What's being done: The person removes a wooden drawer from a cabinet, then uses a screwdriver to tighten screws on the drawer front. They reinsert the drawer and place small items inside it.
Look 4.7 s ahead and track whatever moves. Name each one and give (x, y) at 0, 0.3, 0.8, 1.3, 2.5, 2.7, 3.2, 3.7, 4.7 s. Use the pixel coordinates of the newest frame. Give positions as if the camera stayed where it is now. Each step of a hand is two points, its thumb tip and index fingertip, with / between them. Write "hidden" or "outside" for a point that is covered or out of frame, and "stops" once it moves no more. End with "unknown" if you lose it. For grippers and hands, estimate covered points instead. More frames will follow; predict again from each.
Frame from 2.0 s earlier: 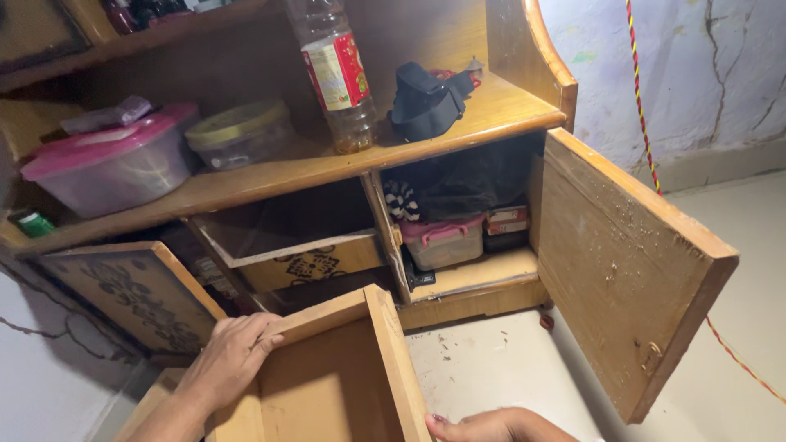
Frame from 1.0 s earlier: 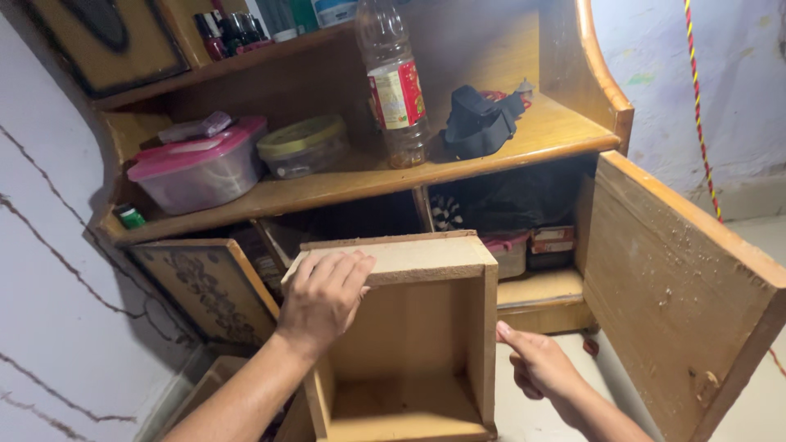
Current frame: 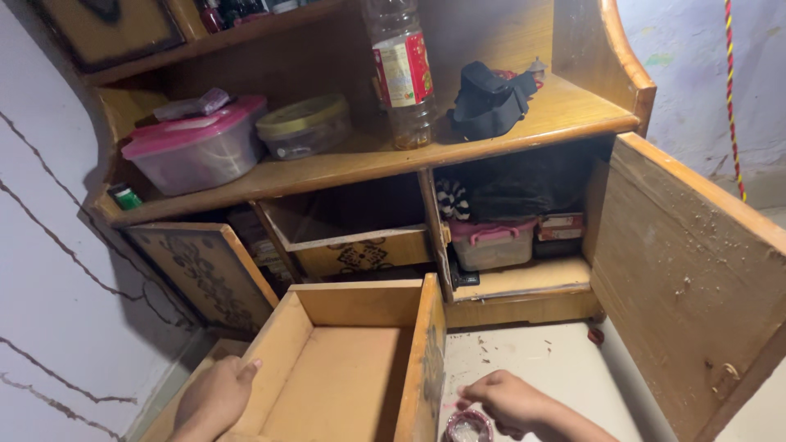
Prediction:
empty wooden drawer with patterned front: (344, 374) (346, 383) (368, 387) (385, 410) (380, 387) (380, 387) (380, 387) (380, 387) (390, 378)
small red drawer knob: hidden hidden hidden hidden hidden (505, 376) (476, 400) (477, 393) hidden
thin metal screw: hidden hidden hidden hidden (478, 364) (445, 363) hidden hidden (448, 381)
left hand: (257, 360)/(243, 375) (260, 383)/(248, 388) (286, 391)/(271, 395) (316, 395)/(287, 368) (473, 371)/(474, 360) (437, 368)/(439, 361) (435, 383)/(439, 381) (435, 383)/(439, 380) (438, 377)/(440, 373)
right hand: (466, 386)/(463, 406) (456, 370)/(450, 410) (467, 369)/(472, 414) (475, 383)/(477, 420) (489, 361)/(487, 362) (495, 361)/(489, 363) (483, 398)/(476, 388) (485, 386)/(478, 381) outside

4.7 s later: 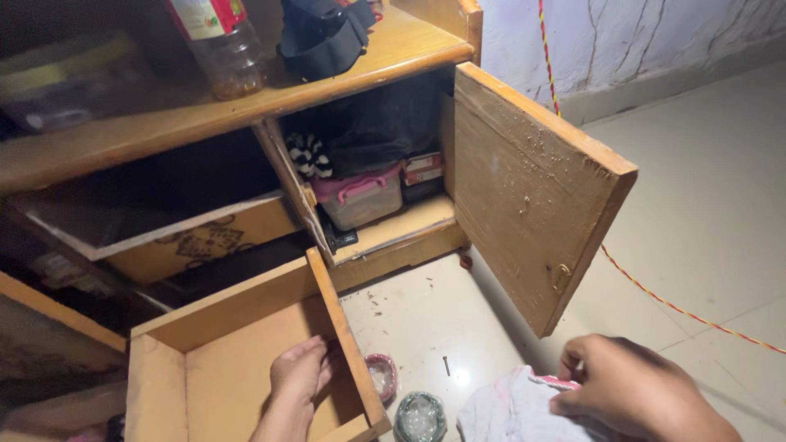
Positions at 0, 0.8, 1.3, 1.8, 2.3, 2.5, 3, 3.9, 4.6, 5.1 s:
empty wooden drawer with patterned front: (252, 374) (241, 391) (236, 358) (239, 346) (234, 358) (241, 354) (241, 369) (233, 413) (241, 414) (232, 421)
small red drawer knob: hidden (415, 326) (389, 326) (368, 326) (349, 326) (345, 325) (347, 334) (341, 339) stops
left hand: (322, 344)/(323, 338) (317, 347)/(322, 342) (314, 351)/(318, 347) (314, 341)/(320, 339) (303, 358)/(313, 340) (302, 364)/(317, 351) (304, 365)/(311, 356) (316, 350)/(319, 350) (321, 354)/(323, 351) (318, 356)/(324, 352)
right hand: (550, 400)/(575, 387) (416, 306)/(407, 319) (351, 330)/(352, 328) (351, 331)/(347, 326) (349, 331)/(343, 317) (344, 333)/(341, 320) (342, 344)/(345, 328) (337, 348)/(339, 331) stops

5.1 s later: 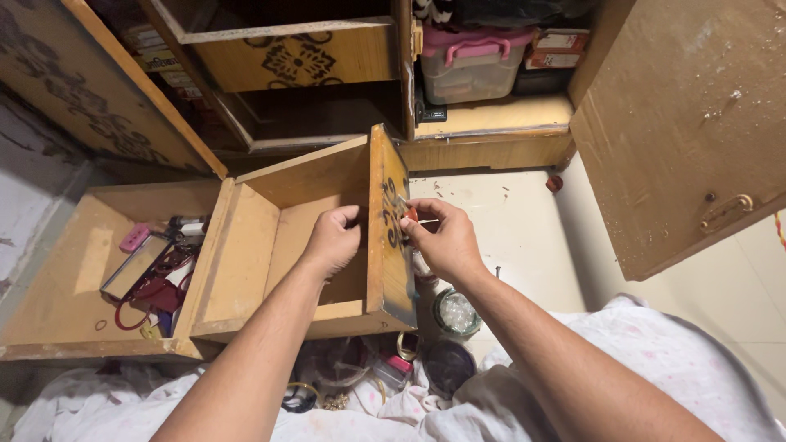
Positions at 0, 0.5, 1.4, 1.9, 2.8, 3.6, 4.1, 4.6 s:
left hand: (377, 223)/(383, 221) (382, 230)/(385, 227) (374, 221)/(382, 212) (368, 186)/(364, 238) (400, 199)/(387, 236) stops
right hand: (404, 222)/(406, 207) (406, 221)/(406, 205) (402, 211)/(404, 197) (403, 208)/(406, 193) (407, 211)/(409, 195) (417, 214)/(418, 206) (421, 213)/(425, 200) (420, 216)/(426, 202)

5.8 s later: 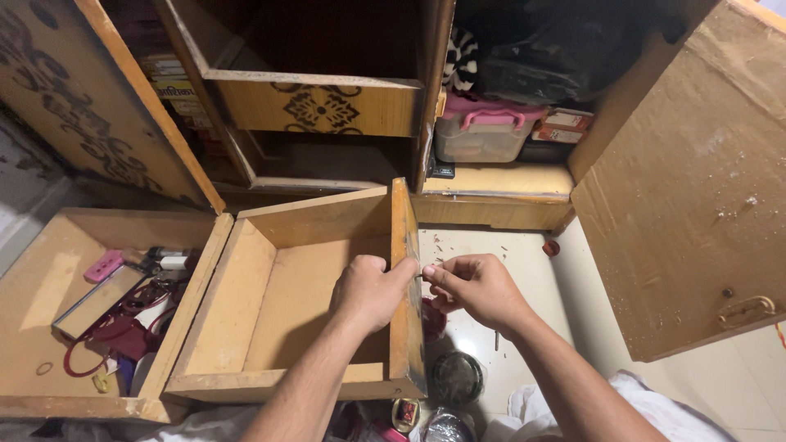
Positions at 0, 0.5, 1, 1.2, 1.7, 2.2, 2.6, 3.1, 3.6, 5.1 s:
right hand: (430, 270)/(431, 283) (433, 252)/(432, 291) (433, 268)/(422, 278) (438, 266)/(422, 272) (432, 281)/(423, 274) (432, 282)/(424, 269) (432, 276)/(426, 261) (430, 257)/(434, 275) (431, 270)/(428, 286) (431, 258)/(434, 291)

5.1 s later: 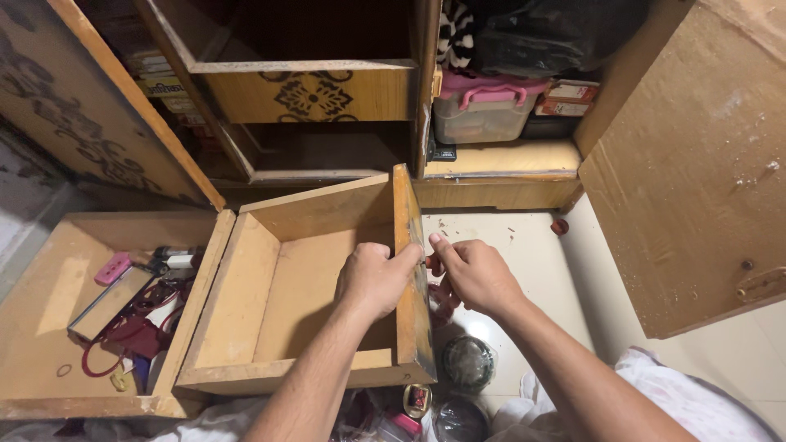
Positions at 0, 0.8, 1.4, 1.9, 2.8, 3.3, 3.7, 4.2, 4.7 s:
right hand: (434, 240)/(438, 274) (432, 249)/(438, 269) (431, 258)/(436, 263) (434, 244)/(434, 270) (434, 255)/(435, 274) (427, 257)/(429, 261) (429, 254)/(426, 256) (429, 247)/(434, 262) (431, 250)/(436, 269)

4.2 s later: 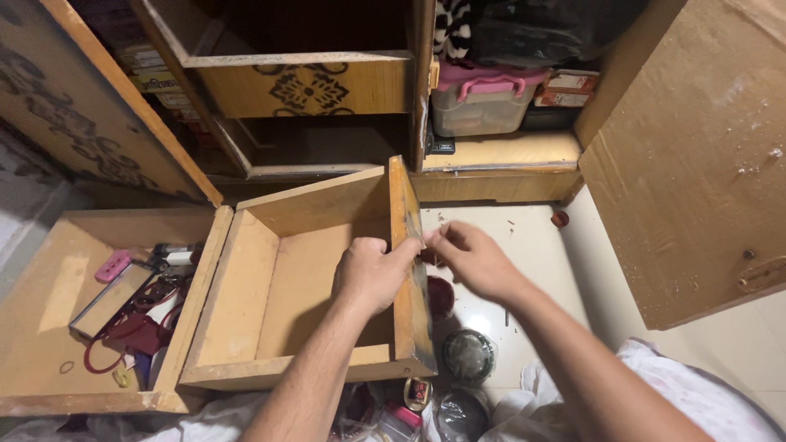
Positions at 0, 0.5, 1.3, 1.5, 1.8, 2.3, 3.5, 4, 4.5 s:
right hand: (430, 239)/(435, 254) (432, 242)/(437, 261) (428, 248)/(432, 261) (430, 234)/(434, 276) (428, 242)/(434, 267) (427, 242)/(429, 262) (430, 237)/(431, 265) (432, 238)/(432, 262) (429, 244)/(437, 263)

